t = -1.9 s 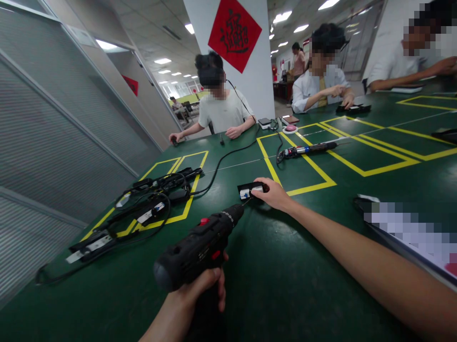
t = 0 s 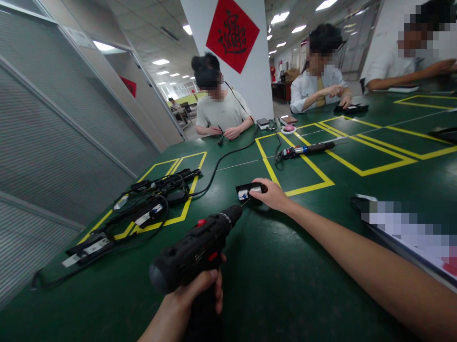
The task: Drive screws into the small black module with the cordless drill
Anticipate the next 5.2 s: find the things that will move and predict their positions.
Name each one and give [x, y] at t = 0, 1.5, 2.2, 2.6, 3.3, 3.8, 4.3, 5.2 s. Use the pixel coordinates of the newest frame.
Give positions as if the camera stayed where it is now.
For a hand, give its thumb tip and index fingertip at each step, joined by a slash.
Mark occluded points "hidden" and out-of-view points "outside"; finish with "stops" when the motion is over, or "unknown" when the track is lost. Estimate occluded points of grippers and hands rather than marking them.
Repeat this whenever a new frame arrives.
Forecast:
black and red cordless drill: [196, 249] [200, 249] [200, 248] [200, 249] [200, 248] [205, 263] [252, 299] [272, 280]
left hand: [217, 265]/[223, 261] [218, 264]/[227, 257] [218, 265]/[225, 265] [218, 265]/[225, 263] [218, 264]/[226, 267] [222, 284]/[222, 266] [228, 328]/[245, 286] [250, 212]/[250, 191]

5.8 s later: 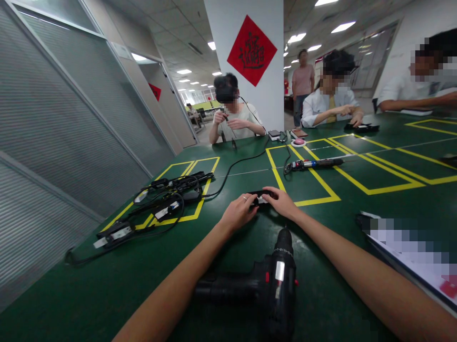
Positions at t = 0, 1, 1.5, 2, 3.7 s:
black module housing: [261, 196] [257, 197] [257, 197] [254, 203] [88, 310]
small white labeled module: [261, 200] [258, 201] [257, 200] [256, 198] [249, 192]
small black retaining clip: [255, 201] [155, 247] [160, 245] [166, 243] [166, 243]
left hand: [257, 208]/[259, 197] [165, 248]/[173, 238] [191, 234]/[197, 225] [260, 209]/[258, 197] [182, 248]/[169, 222]
right hand: [264, 196]/[262, 189] [264, 197]/[262, 190] [261, 204]/[261, 188] [263, 199]/[259, 195] [255, 196]/[252, 192]

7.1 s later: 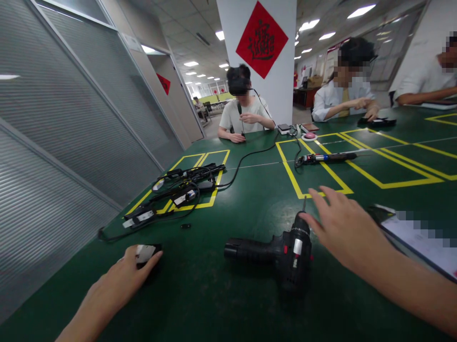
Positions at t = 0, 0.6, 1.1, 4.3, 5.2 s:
black module housing: [153, 258] [143, 270] [145, 270] [140, 275] [176, 231]
small white labeled module: [145, 254] [132, 264] [135, 267] [138, 265] [165, 232]
small black retaining clip: [186, 226] [182, 226] [180, 226] [138, 266] hidden
left hand: [158, 250]/[144, 252] [138, 260]/[130, 256] [140, 265]/[134, 259] unknown
right hand: [303, 215]/[308, 197] [183, 229]/[185, 214] [179, 233]/[172, 232] [137, 268]/[157, 242] [170, 230]/[177, 223]

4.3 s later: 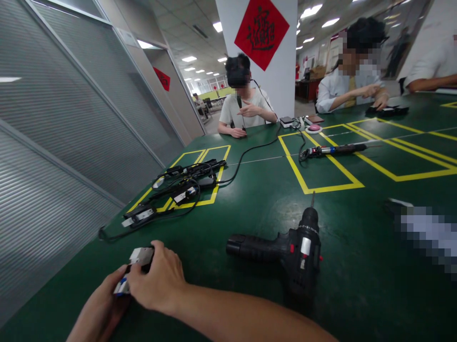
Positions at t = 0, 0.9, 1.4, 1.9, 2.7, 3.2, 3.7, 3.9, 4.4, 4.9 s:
black and red cordless drill: [298, 252] [298, 252] [298, 252] [298, 252] [300, 252] [299, 250] [287, 240] [245, 215] [191, 214] [198, 204]
black module housing: [138, 276] [171, 231] [264, 196] [278, 181] stops
small white labeled module: [135, 266] [159, 233] [261, 202] [275, 186] [276, 190] [279, 190] [279, 190] [279, 190] [278, 188] [280, 186]
small black retaining clip: [134, 268] hidden hidden hidden hidden [277, 190] [277, 190] hidden hidden hidden
right hand: [135, 269]/[155, 242] [164, 231]/[173, 222] [255, 194]/[257, 193] [274, 186]/[275, 175] [275, 186]/[275, 172] [285, 172]/[284, 163] [341, 173]/[337, 164] [313, 177]/[316, 167] [276, 190]/[280, 175] [279, 188]/[280, 176]

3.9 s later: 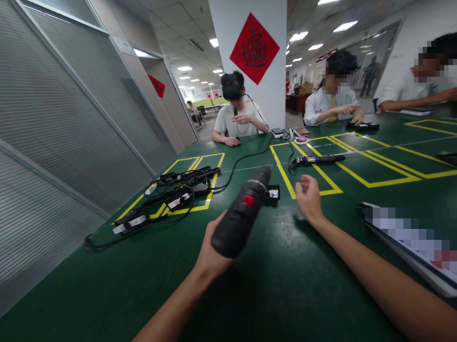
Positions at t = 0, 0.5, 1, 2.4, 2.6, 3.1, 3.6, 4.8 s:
black and red cordless drill: [239, 219] [191, 217] [198, 208] [217, 230] [218, 230] [221, 234] [222, 231] [223, 231]
left hand: [247, 234]/[248, 220] [199, 234]/[213, 218] [215, 222]/[226, 205] [233, 245]/[241, 234] [233, 245]/[241, 235] [234, 249]/[239, 235] [235, 247]/[238, 236] [236, 246]/[239, 238]
right hand: [299, 184]/[302, 175] [267, 196]/[271, 182] [270, 194]/[271, 183] [271, 195]/[272, 181] [272, 194]/[272, 181] [271, 197]/[271, 184] stops

